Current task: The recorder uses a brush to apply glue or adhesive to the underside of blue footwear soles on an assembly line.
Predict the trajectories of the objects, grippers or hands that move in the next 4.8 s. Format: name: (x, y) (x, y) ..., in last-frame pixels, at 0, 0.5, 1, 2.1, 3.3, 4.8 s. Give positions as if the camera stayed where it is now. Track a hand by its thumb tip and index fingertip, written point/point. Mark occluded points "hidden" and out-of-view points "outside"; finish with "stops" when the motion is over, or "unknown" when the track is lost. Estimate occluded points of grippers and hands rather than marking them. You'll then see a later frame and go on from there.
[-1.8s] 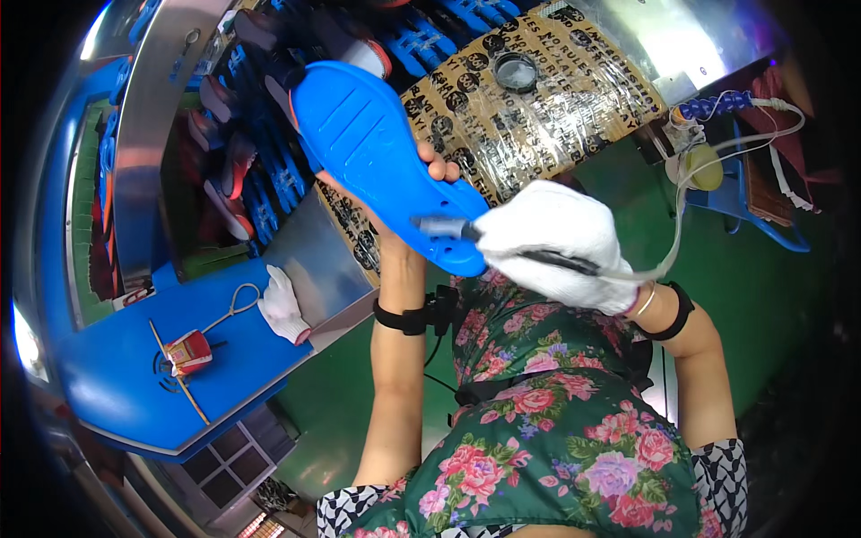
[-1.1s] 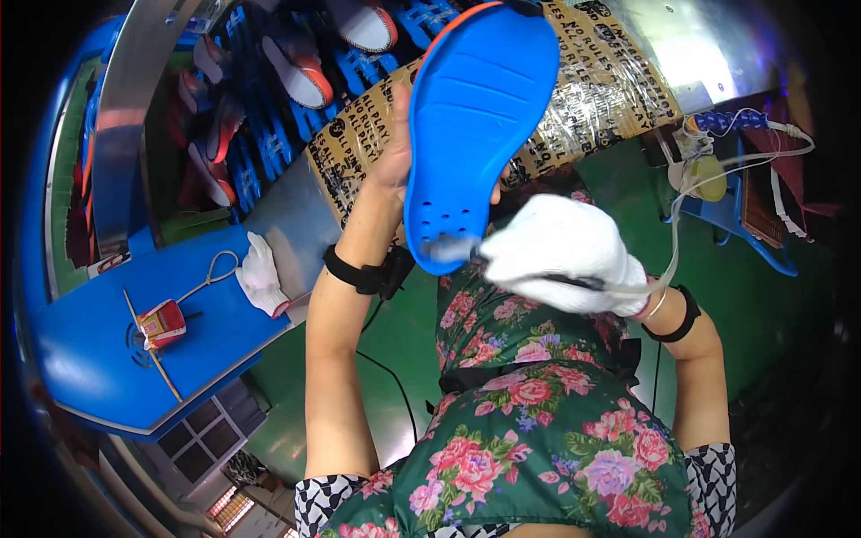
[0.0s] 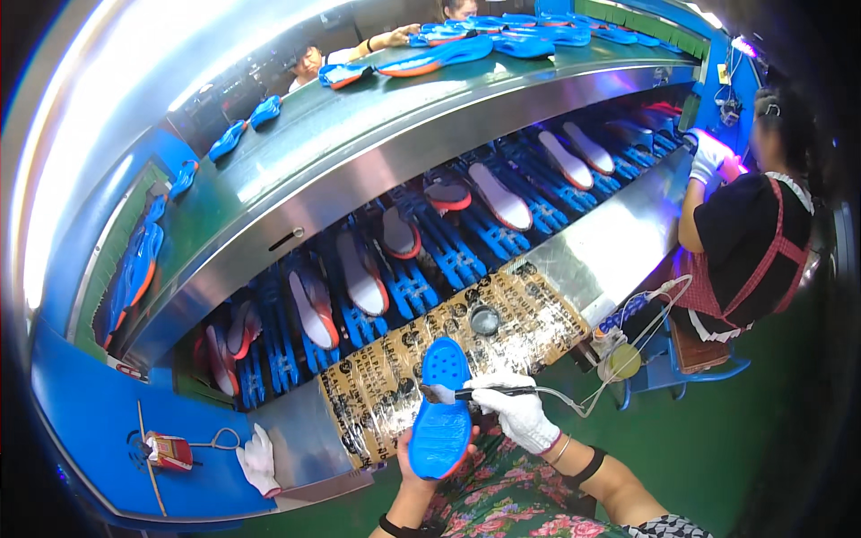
glue brush with feed tube: (474, 393) (475, 371) (468, 390) (455, 428) (473, 444) (479, 442)
blue sole with orange trim: (441, 408) (446, 383) (436, 392) (402, 365) (407, 357) (431, 356)
left hand: (398, 430)/(449, 404) (416, 407)/(466, 378) (415, 417)/(454, 389) (379, 394)/(445, 352) (370, 388)/(433, 351) (381, 369)/(445, 356)
right hand: (478, 396)/(472, 386) (474, 381)/(471, 370) (468, 403)/(464, 390) (449, 442)/(443, 431) (469, 455)/(466, 449) (475, 455)/(470, 441)

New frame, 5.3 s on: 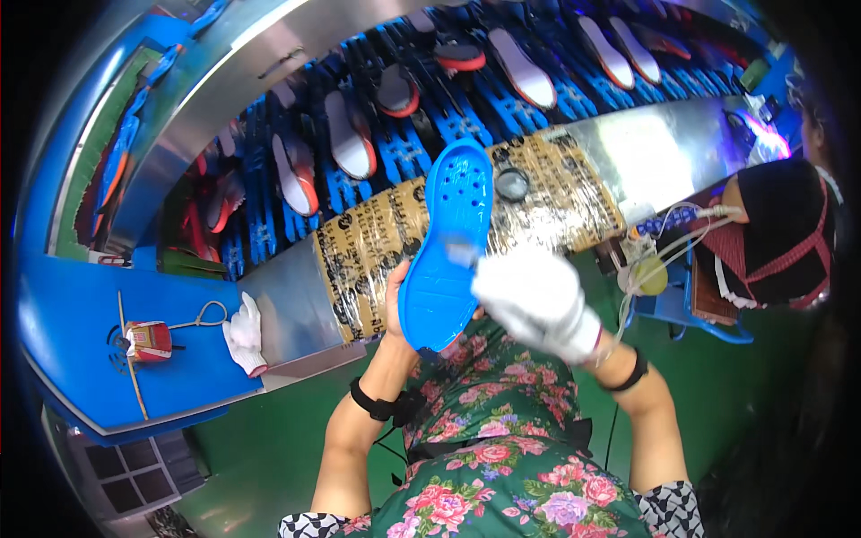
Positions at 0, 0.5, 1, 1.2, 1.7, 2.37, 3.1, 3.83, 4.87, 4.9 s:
glue brush with feed tube: (509, 285) (468, 351) (505, 328) (527, 281) (477, 284) (529, 250) (546, 248) (549, 217) (520, 266) (519, 264)
blue sole with orange trim: (448, 249) (421, 205) (379, 200) (212, 203) (148, 107) stops
blue sole with orange trim: hidden hidden hidden outside outside outside outside (212, 65) (475, 294) (472, 287)
left hand: (398, 260)/(466, 249) (356, 228)/(436, 203) (300, 235)/(390, 199) (140, 306)/(225, 163) (131, 116)/(156, 99) outside outside (145, 145)/(109, 143) (403, 269)/(482, 255) (404, 264)/(479, 244)
right hand: (495, 294)/(480, 285) (462, 361)/(456, 352) (512, 343)/(514, 326) (535, 289)/(533, 272) (483, 286)/(480, 276) (529, 251)/(525, 241) (545, 248)/(539, 237) (547, 213)/(542, 201) (510, 278)/(512, 257) (513, 275)/(516, 255)

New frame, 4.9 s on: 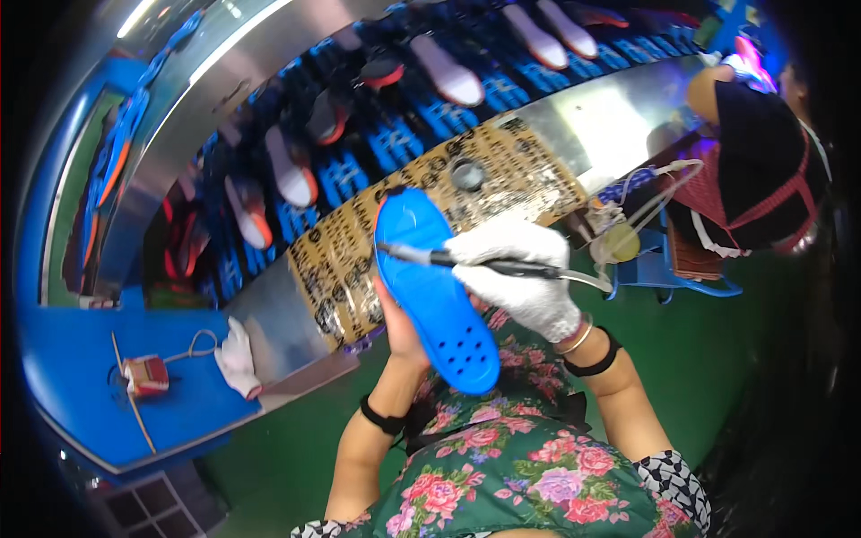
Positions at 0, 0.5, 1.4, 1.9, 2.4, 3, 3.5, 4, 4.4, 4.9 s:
glue brush with feed tube: (468, 262) (432, 283) (443, 290) (435, 341) (439, 330) (448, 330) (452, 364) (456, 365) (451, 340) (472, 277)
blue sole with orange trim: (433, 291) (431, 285) (405, 287) (392, 281) (375, 272) (363, 269) (374, 263) (407, 272) (422, 268) (357, 275)
left hand: (370, 278)/(438, 249) (373, 296)/(420, 257) (355, 299)/(388, 257) (335, 300)/(414, 269) (306, 296)/(397, 264) (301, 290)/(366, 238) (300, 267)/(381, 230) (336, 242)/(432, 244) (378, 227)/(448, 252) (323, 285)/(351, 253)
right hand: (465, 273)/(463, 254) (433, 302)/(411, 283) (445, 307)/(435, 293) (433, 356)/(420, 344) (439, 346)/(423, 338) (447, 346)/(437, 336) (446, 369)/(436, 361) (457, 382)/(449, 369) (454, 353)/(447, 346) (477, 278)/(468, 267)

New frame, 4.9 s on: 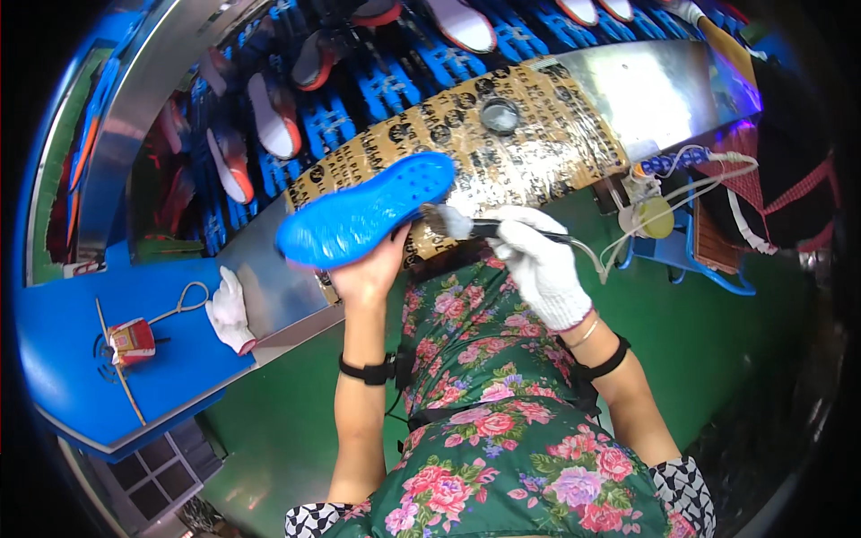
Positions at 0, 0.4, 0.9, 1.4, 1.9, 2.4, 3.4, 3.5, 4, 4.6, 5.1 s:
glue brush with feed tube: (503, 229) (481, 249) (487, 243) (491, 237) (451, 263) (476, 238) (479, 298) (481, 316) (493, 294) (497, 312) (557, 150)
blue sole with orange trim: (366, 215) (429, 255) (446, 235) (447, 231) (421, 205) (394, 186) (400, 172) (404, 172) (439, 180) (445, 176) (465, 220)
left hand: (325, 224)/(359, 189) (374, 289)/(444, 248) (401, 264)/(461, 232) (409, 264)/(459, 233) (397, 230)/(464, 193) (366, 220)/(441, 162) (346, 204)/(433, 150) (344, 204)/(435, 151) (356, 196)/(466, 176) (365, 188)/(465, 170) (399, 223)/(477, 218)
right hand: (509, 230)/(499, 216) (481, 260)/(476, 236) (491, 265)/(477, 245) (493, 259)/(485, 236) (451, 274)/(445, 263) (476, 257)/(475, 240) (476, 312)/(472, 302) (481, 326)/(479, 315) (493, 308)/(485, 294) (486, 332)/(482, 313) (542, 156)/(544, 141)

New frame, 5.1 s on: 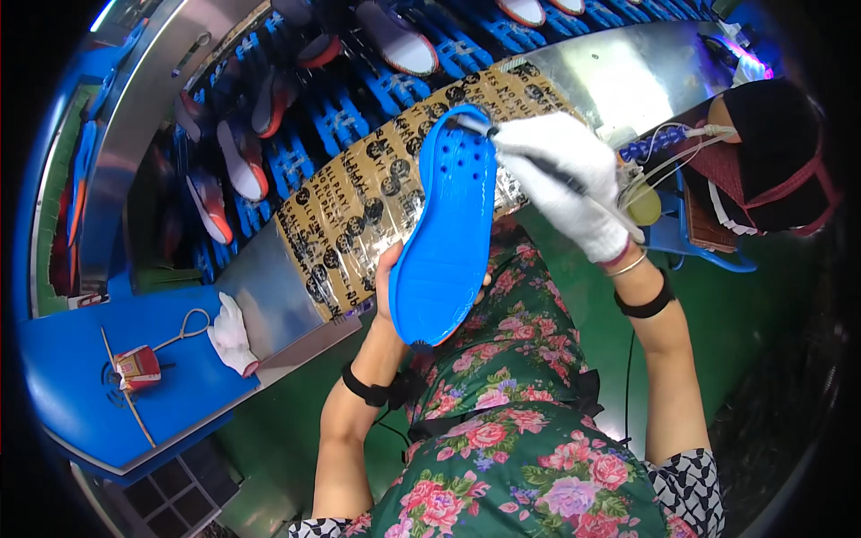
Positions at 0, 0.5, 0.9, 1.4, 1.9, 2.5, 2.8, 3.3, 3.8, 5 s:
glue brush with feed tube: (522, 151) (538, 173) (492, 162) (564, 181) (622, 158) (491, 136) (524, 139) (517, 212) (479, 186) (470, 185)
blue sole with orange trim: (447, 229) (424, 235) (452, 278) (448, 277) (445, 266) (460, 297) (460, 292) (416, 265) (61, 214) (80, 162)
left hand: (382, 237)/(459, 226) (367, 244)/(465, 261) (391, 265)/(483, 274) (387, 256)/(486, 286) (385, 274)/(477, 293) (400, 290)/(483, 297) (404, 289)/(483, 293) (362, 274)/(454, 269) (49, 280)/(76, 166) unknown
right hand: (508, 159)/(507, 143) (579, 190)/(559, 158) (497, 170)/(475, 156) (619, 168)/(582, 143) (664, 160)/(637, 134) (534, 125)/(495, 103) (582, 134)/(528, 111) (559, 198)/(517, 182) (503, 171)/(486, 157) (485, 176)/(473, 168)

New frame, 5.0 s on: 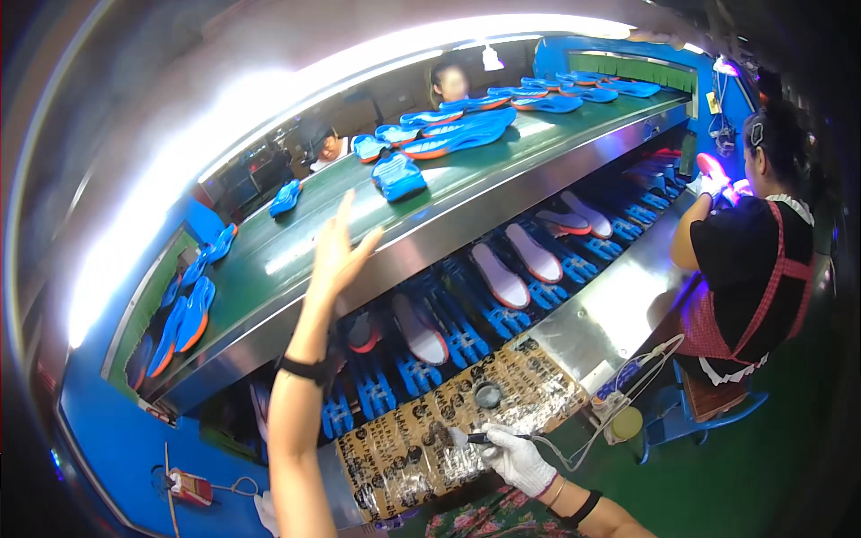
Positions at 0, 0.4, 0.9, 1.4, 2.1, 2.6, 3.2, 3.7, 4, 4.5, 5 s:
glue brush with feed tube: (482, 438) (492, 429) (477, 422) (435, 456) (419, 455) (421, 479) (428, 483) (435, 502) (445, 507) (439, 513) (447, 518)
blue sole with orange trim: (398, 176) (382, 177) (269, 351) (434, 479) (431, 479) (435, 481) (423, 479) (406, 476) (400, 474) (386, 467) (384, 463)
left hand: (380, 238)/(348, 193) (381, 185)/(370, 184) (290, 387)/(252, 354) (419, 491)/(439, 466) (384, 482)/(425, 452) (384, 479)/(426, 452) (374, 478)/(417, 450) (354, 477)/(424, 454) (350, 478)/(421, 453) (336, 478)/(400, 450) (332, 470)/(395, 448)
right hand: (492, 432)/(484, 427) (501, 424)/(494, 418) (485, 417)/(479, 411) (436, 462)/(429, 451) (425, 470)/(413, 454) (425, 487)/(411, 482) (434, 496)/(421, 487) (437, 510)/(429, 503) (441, 513)/(434, 506) (442, 522)/(433, 517) (447, 523)/(442, 516)

